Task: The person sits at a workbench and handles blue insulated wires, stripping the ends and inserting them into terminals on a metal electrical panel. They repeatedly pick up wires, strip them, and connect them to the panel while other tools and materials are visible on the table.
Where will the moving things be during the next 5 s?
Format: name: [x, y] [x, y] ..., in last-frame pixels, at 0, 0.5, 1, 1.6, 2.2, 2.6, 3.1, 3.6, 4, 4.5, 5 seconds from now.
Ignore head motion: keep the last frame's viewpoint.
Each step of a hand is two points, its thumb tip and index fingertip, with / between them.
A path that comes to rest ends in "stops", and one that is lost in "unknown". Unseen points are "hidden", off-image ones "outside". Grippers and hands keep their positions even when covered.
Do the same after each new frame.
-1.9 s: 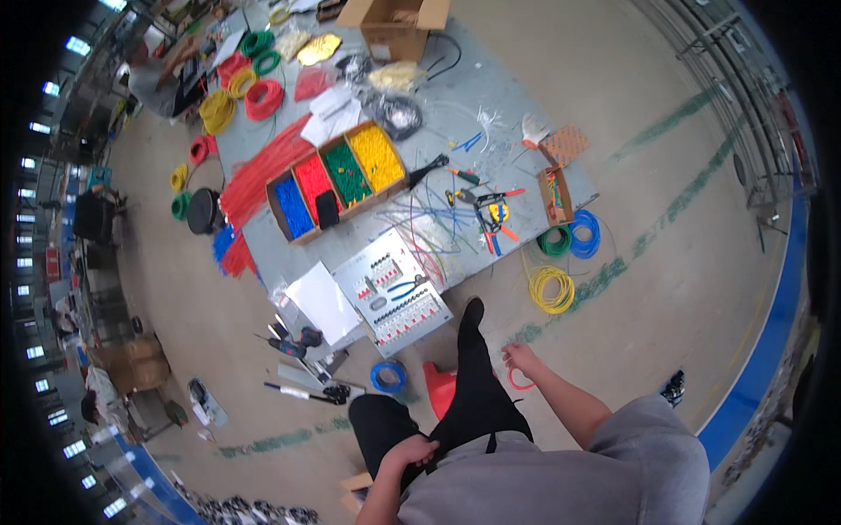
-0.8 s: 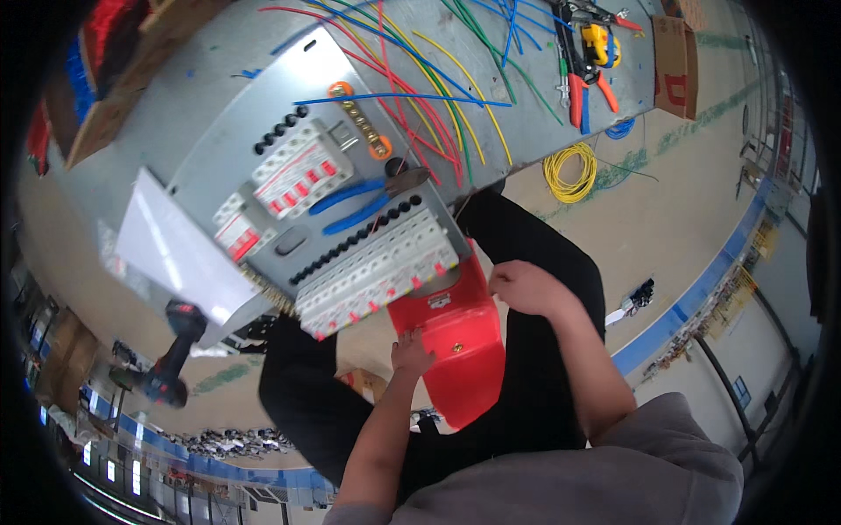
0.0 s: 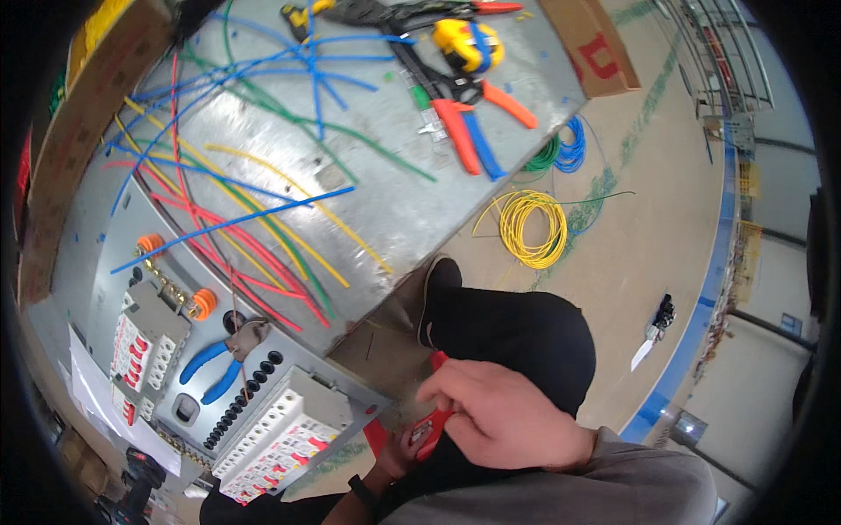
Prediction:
red plastic stool: [418, 433] [378, 427] [372, 422] stops
left hand: [422, 455]/[428, 429] [417, 429]/[414, 415] [338, 513]/[326, 512] [319, 503]/[308, 503] [328, 510]/[321, 511] [360, 519]/[356, 519] outside outside outside outside outside
right hand: [454, 419]/[433, 398] [474, 423]/[459, 414] [535, 420]/[528, 427] [515, 468]/[506, 473] [507, 462]/[498, 465] [520, 457]/[514, 456] [488, 490]/[480, 479] [457, 488]/[441, 477] [425, 479]/[411, 472] [458, 476]/[435, 469] [459, 487]/[438, 469]

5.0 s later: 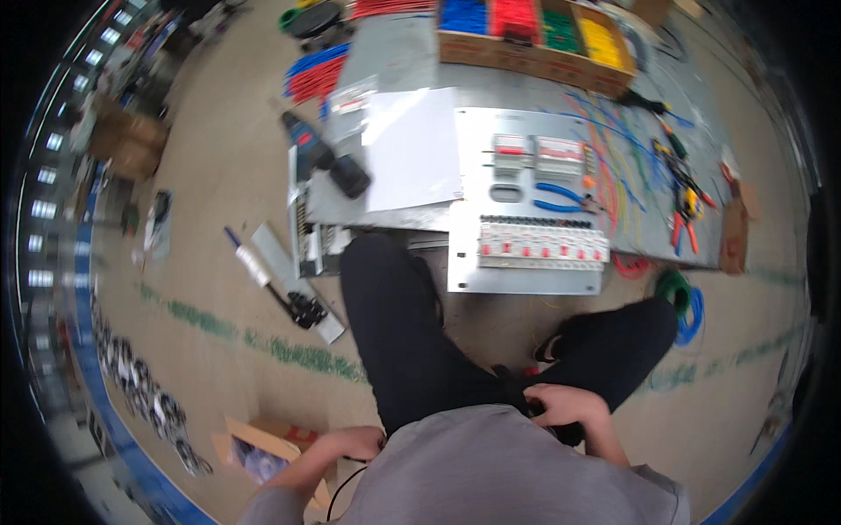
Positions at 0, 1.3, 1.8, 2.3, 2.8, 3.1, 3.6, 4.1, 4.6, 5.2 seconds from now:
red plastic stool: [462, 363] [462, 363] [462, 363] [462, 363] [462, 363] [458, 361] [492, 376] [505, 365] [525, 355] [525, 355]
coil of blue wire: hidden [368, 359] [317, 370] [308, 373] [308, 373] [308, 373] [308, 373] [308, 373] [308, 373] [306, 363]
left hand: [384, 460]/[380, 457] [405, 373]/[396, 371] [335, 355]/[327, 360] [355, 324]/[360, 329] [503, 354]/[490, 351] [526, 387]/[519, 383] [514, 393]/[504, 391] [514, 374]/[503, 373] [531, 362]/[516, 352] [335, 356]/[319, 363]
right hand: [532, 418]/[526, 397] [630, 328]/[631, 323] [637, 346]/[640, 343] [604, 352]/[606, 337] [633, 263]/[636, 261] [636, 256]/[635, 250] [594, 278]/[598, 272] [595, 299]/[590, 301] [582, 328]/[575, 331] [566, 354]/[565, 361]

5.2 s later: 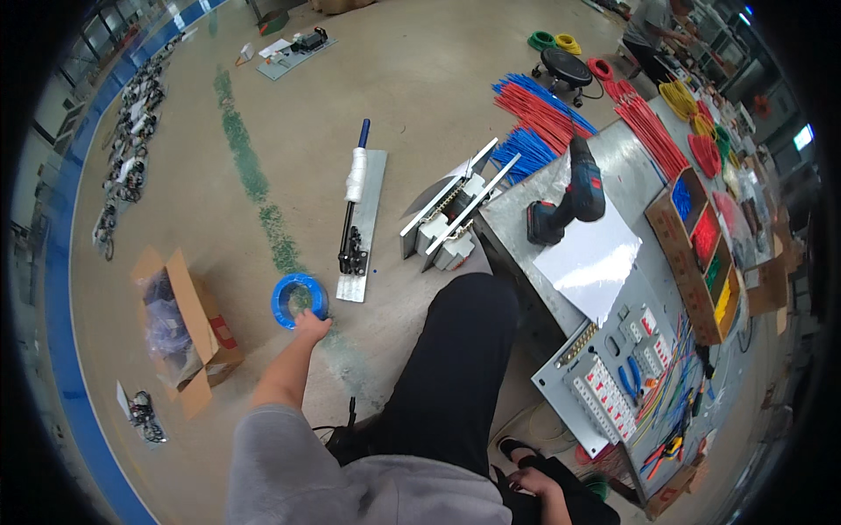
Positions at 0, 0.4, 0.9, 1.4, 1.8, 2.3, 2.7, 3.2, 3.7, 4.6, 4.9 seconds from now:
coil of blue wire: [300, 302] [299, 302] [310, 316] [412, 394] stops
bundle of blue wires: [676, 364] [676, 364] [676, 364] [676, 364] [676, 364] [676, 364] [683, 361] [615, 344] [641, 337] [646, 334] [660, 338]
left hand: [329, 320]/[306, 310] [330, 315]/[312, 308] [328, 333]/[321, 324] [376, 322]/[370, 309] [545, 408]/[531, 389] [614, 393]/[607, 386] [621, 374]/[612, 372] [660, 363]/[650, 379] [671, 337]/[663, 362] [669, 346]/[664, 356] [682, 359]/[676, 367]
right hand: [514, 479]/[506, 482] [518, 476]/[512, 479] [515, 464]/[511, 466] [631, 431]/[628, 425] [655, 387]/[664, 383] [657, 384]/[659, 384] [678, 395]/[674, 395] [643, 398]/[634, 397] [673, 392]/[683, 396] [694, 427]/[688, 428] [665, 390]/[655, 389]

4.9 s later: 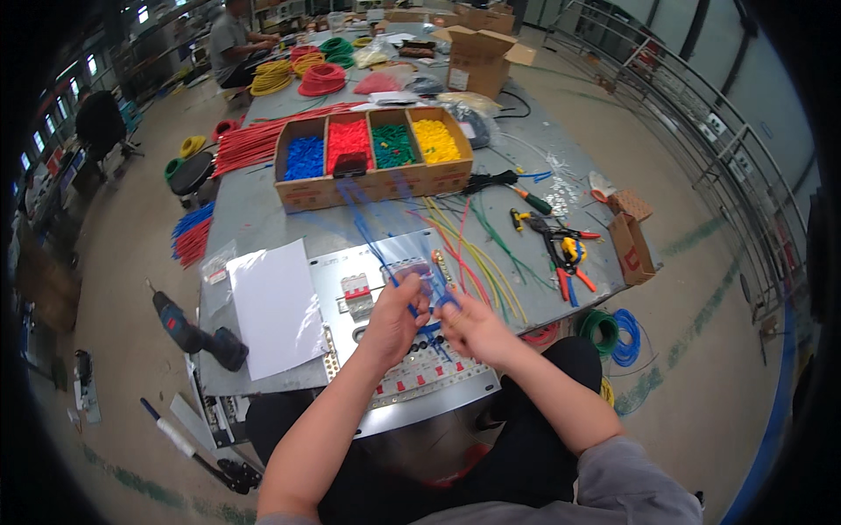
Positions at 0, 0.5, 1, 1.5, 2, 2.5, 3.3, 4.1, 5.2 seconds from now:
bundle of blue wires: [394, 276] [374, 280] [298, 311] [333, 291] [449, 289] [423, 270] [437, 267] [455, 276] [260, 298]
left hand: [413, 274]/[428, 277] [390, 274]/[397, 296] [317, 289]/[321, 331] [398, 310]/[386, 351] [453, 365]/[430, 389] [418, 330]/[420, 359] [422, 322]/[437, 347] [435, 334]/[433, 362] [282, 309]/[276, 336]
right hand: [450, 302]/[441, 314] [438, 320]/[440, 337] [430, 295]/[398, 312] [408, 318]/[383, 329] [441, 309]/[430, 312] [436, 274]/[432, 289] [423, 268]/[418, 275] [432, 265]/[431, 285] [431, 363]/[444, 334]

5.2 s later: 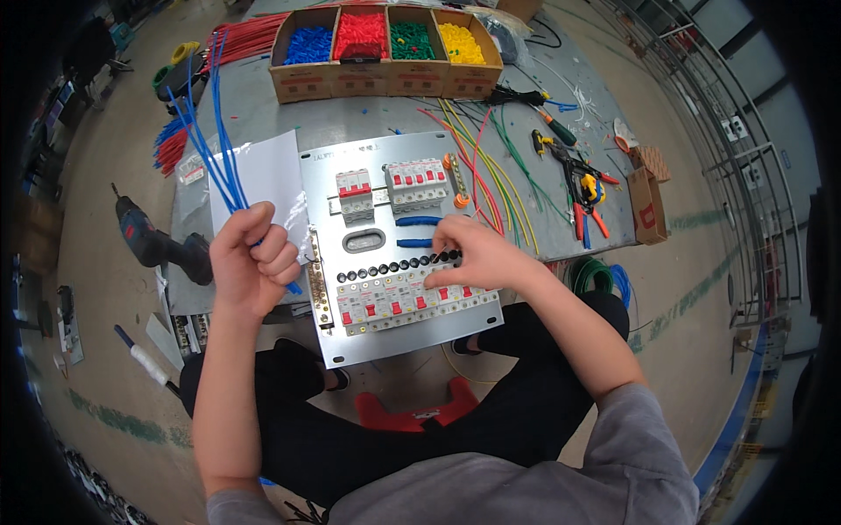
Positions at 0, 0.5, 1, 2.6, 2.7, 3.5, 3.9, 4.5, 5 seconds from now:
bundle of blue wires: [230, 190] [249, 170] [354, 179] [482, 183] [479, 181] [450, 173] [425, 182] [418, 191] [425, 215]
thin bare copper wire: hidden hidden hidden hidden hidden hidden hidden [484, 212] [554, 177]
left hand: [256, 205]/[246, 240] [279, 184]/[263, 223] [337, 185]/[366, 215] [413, 219]/[389, 226] [406, 215]/[384, 219] [377, 209]/[363, 214] [351, 226]/[344, 228] [337, 233]/[324, 239] [347, 249]/[334, 252]
right hand: [432, 285]/[449, 251] [375, 297]/[398, 265] [396, 183]/[369, 179] [535, 129]/[523, 158] [532, 131]/[521, 159] [526, 109]/[502, 132] [481, 195]/[484, 197] [503, 204]/[498, 200] [579, 190]/[580, 189]

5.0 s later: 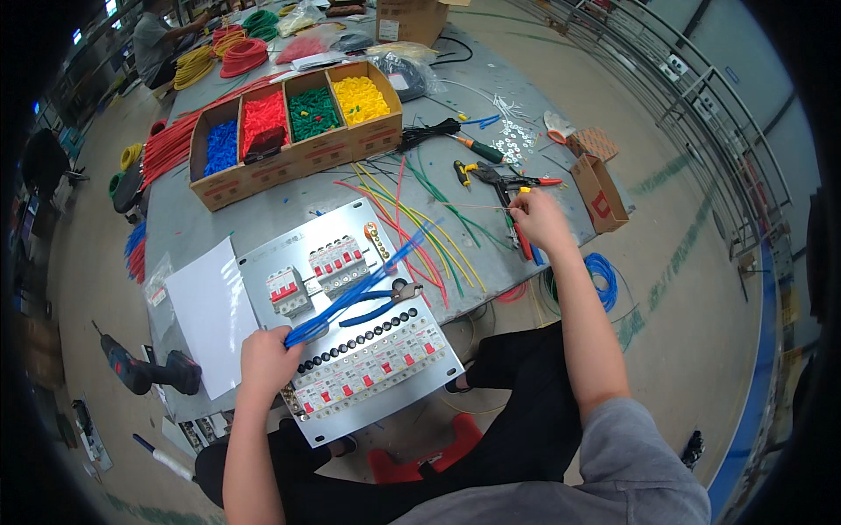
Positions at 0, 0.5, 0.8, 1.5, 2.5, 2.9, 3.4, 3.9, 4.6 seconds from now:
bundle of blue wires: [361, 289] [367, 306] [348, 316] [369, 302] stops
single blue wire: hidden hidden hidden [366, 262] [333, 226] [353, 235] [366, 232] [379, 245] [374, 241]
left hand: [299, 341]/[289, 346] [312, 345]/[302, 335] [311, 347]/[303, 330] [313, 328]/[315, 320] [311, 304]/[328, 327] [331, 304]/[349, 329] [344, 311]/[354, 334] [352, 321]/[363, 342] [350, 313]/[358, 327]
right hand: [513, 211]/[514, 210] [466, 234]/[467, 224] [401, 303]/[401, 297] [407, 215]/[411, 220] [328, 228]/[328, 212] [363, 195]/[350, 203] [368, 208]/[367, 195] [408, 176]/[392, 175] [382, 193]/[368, 204]

